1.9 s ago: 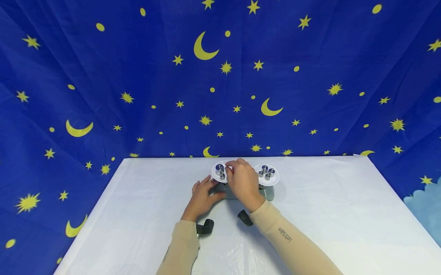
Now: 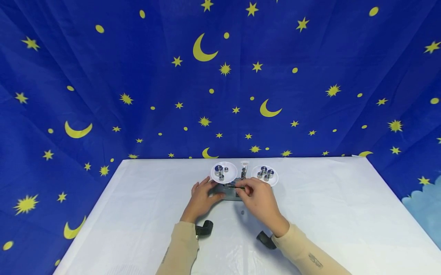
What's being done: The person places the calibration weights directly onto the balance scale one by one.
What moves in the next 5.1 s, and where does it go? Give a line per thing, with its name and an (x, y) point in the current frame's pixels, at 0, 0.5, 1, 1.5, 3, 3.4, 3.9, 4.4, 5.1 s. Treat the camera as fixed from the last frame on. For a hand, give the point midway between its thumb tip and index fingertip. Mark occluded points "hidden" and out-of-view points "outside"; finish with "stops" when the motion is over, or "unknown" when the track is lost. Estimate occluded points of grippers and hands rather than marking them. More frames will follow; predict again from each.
right hand: (235, 190) (237, 198) (239, 204) (240, 207) stops

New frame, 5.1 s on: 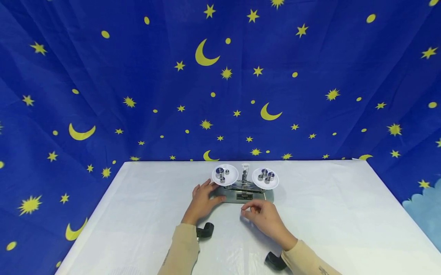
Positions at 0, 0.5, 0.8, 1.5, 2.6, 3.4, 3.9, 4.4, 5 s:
tiny silver calibration weight: (242, 212) (240, 210) (239, 208) (238, 201) (233, 191) (230, 184) (228, 180) stops
right hand: (240, 212) (239, 210) (238, 209) (237, 203) (232, 192) (228, 186) (227, 181) stops

